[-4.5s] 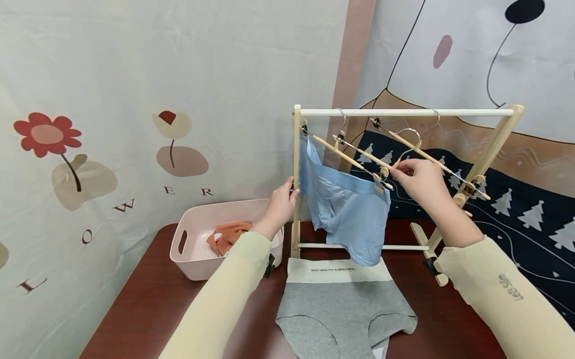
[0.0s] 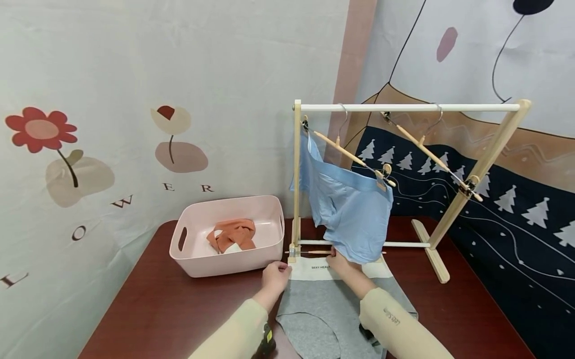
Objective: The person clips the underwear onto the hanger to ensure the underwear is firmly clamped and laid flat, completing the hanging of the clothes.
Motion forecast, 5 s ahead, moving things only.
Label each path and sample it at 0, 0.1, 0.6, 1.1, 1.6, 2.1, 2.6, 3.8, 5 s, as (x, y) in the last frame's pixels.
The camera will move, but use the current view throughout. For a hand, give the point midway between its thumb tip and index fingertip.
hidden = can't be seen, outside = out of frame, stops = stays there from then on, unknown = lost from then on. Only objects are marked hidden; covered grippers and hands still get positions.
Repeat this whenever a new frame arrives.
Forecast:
gray underwear with white waistband: (340, 302) (338, 303) (356, 297) (361, 297) (323, 301) (330, 302) (331, 301) (328, 303) (338, 307)
right hand: (325, 257) (314, 260) (285, 251) (284, 251) (284, 251) (286, 248) (288, 248) (286, 248) (305, 272)

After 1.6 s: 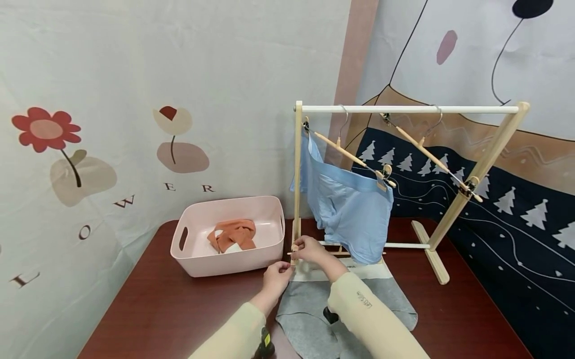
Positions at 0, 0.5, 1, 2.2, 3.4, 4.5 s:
gray underwear with white waistband: (323, 301) (330, 302) (330, 301) (328, 303) (338, 307) (343, 303)
left hand: (285, 268) (285, 264) (283, 264) (282, 258) (279, 264) (305, 270)
right hand: (285, 251) (286, 249) (288, 248) (286, 248) (306, 272) (369, 281)

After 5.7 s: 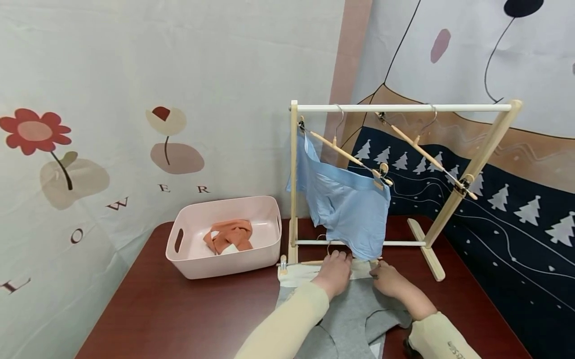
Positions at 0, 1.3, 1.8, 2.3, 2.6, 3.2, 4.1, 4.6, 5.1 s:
left hand: (343, 265) (351, 265) (358, 264) (361, 263) (362, 259) unknown
right hand: (364, 277) (368, 277) (365, 280) (361, 272) (352, 266) (366, 273) (372, 270) (371, 265) (368, 260)

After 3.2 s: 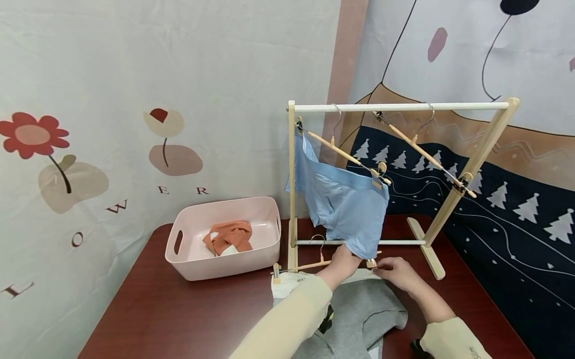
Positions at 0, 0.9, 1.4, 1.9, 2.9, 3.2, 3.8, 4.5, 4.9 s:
gray underwear with white waistband: (352, 311) (351, 311) (352, 310) (351, 312) (338, 310) (336, 310) (332, 311) stops
right hand: (365, 272) (372, 269) (371, 264) (367, 260) (363, 267) (366, 269) (358, 276) (351, 270) (334, 270)

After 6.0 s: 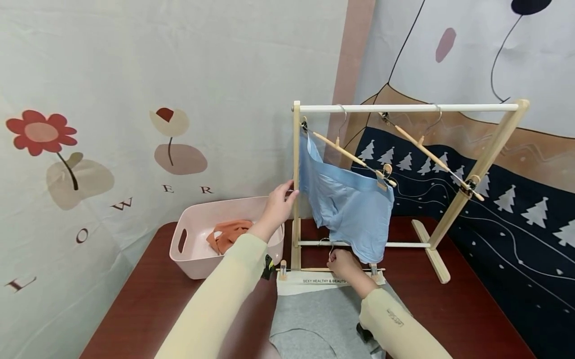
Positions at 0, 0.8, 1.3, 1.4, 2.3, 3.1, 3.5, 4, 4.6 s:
wooden clip hanger: (330, 269) (333, 270) (371, 271) (383, 270) (448, 251) (399, 185) (386, 147) (370, 133) (389, 148)
gray underwear with white waistband: (325, 315) (329, 316) (363, 316) (374, 317) (435, 300) (407, 251) (406, 218) (399, 206) (404, 217)
right hand: (322, 265) (326, 272) (366, 270) (377, 270) (436, 249) (389, 179) (378, 140) (364, 128) (380, 141)

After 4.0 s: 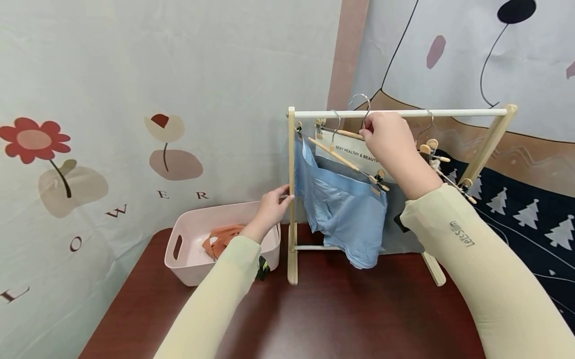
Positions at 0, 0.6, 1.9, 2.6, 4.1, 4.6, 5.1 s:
wooden clip hanger: (364, 138) (383, 151) stops
gray underwear with white waistband: (394, 209) (399, 220) (398, 228) (402, 211) stops
orange underwear with white waistband: (222, 240) (222, 240) (222, 240) (222, 240) hidden hidden (231, 248)
left hand: (284, 190) (284, 190) (254, 217) (213, 264) (212, 269) stops
right hand: (357, 132) (374, 145) (353, 145) (271, 225) unknown

